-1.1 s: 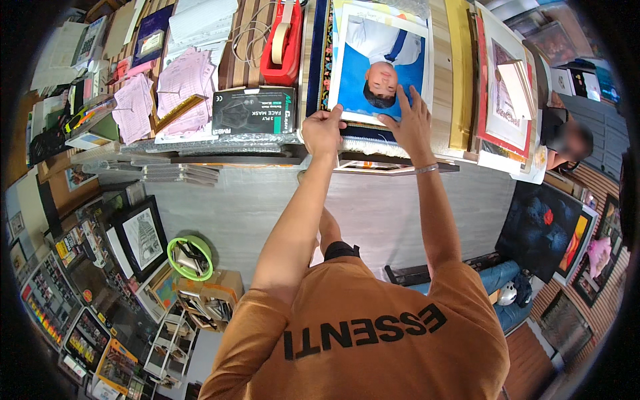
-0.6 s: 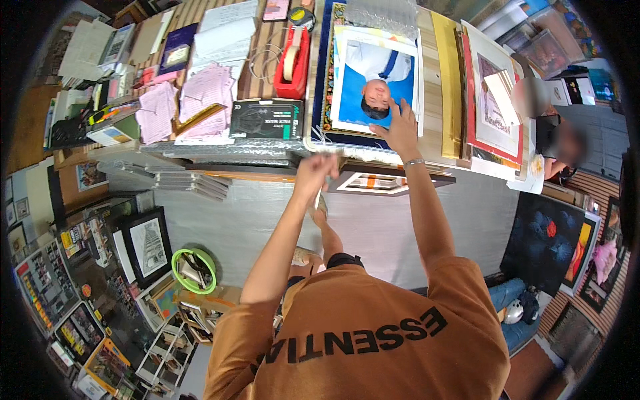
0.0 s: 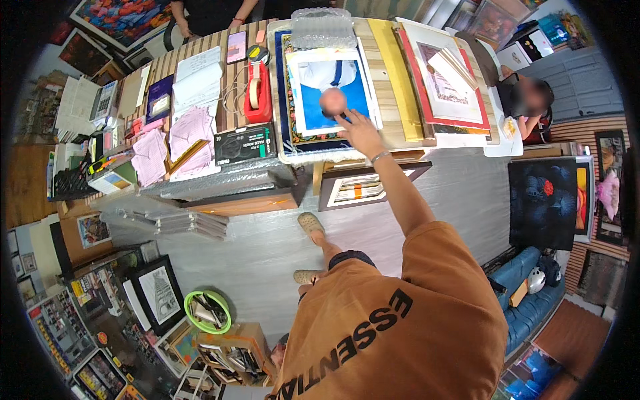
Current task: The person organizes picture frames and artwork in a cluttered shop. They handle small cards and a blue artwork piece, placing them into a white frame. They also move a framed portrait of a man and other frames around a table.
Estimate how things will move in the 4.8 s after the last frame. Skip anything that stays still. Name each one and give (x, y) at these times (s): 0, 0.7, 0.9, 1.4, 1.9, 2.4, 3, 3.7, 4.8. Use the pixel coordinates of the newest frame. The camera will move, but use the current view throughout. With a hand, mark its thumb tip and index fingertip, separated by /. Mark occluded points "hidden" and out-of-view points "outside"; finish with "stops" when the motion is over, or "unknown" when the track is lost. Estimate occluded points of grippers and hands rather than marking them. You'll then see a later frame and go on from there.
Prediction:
small white card pack: (292, 278) (285, 336) (286, 332) (288, 316) (296, 342) (276, 356) (295, 369) (309, 391) outside
left hand: (284, 328)/(291, 333) (275, 319)/(284, 322) (270, 310)/(280, 314) (260, 316)/(268, 308) outside outside (295, 374)/(288, 369) (307, 394)/(304, 392) outside
right hand: (339, 134)/(338, 115) (344, 140)/(345, 121) (342, 138)/(346, 120) (297, 325)/(287, 315) (303, 342)/(308, 340) (281, 356)/(287, 349) (297, 368)/(306, 364) (306, 391)/(309, 385) outside

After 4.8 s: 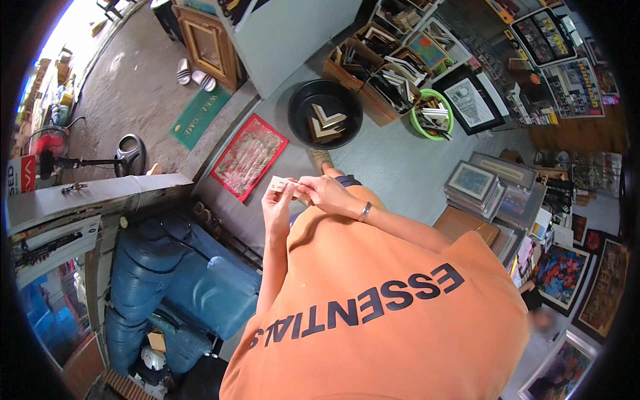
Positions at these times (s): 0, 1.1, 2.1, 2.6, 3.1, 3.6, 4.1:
small white card pack: (284, 187) (421, 194) (452, 254) (419, 243) (295, 197) (195, 162) (123, 88)
left hand: (291, 184)/(292, 180) (425, 187)/(420, 189) (453, 245)/(450, 246) (416, 236)/(415, 234) (300, 201)/(311, 201) (196, 169)/(195, 163) (124, 82)/(129, 82)
right hand: (299, 189)/(304, 190) (420, 210)/(418, 208) (457, 262)/(449, 262) (428, 248)/(422, 252) (304, 201)/(307, 207) (189, 161)/(199, 163) (128, 92)/(130, 94)

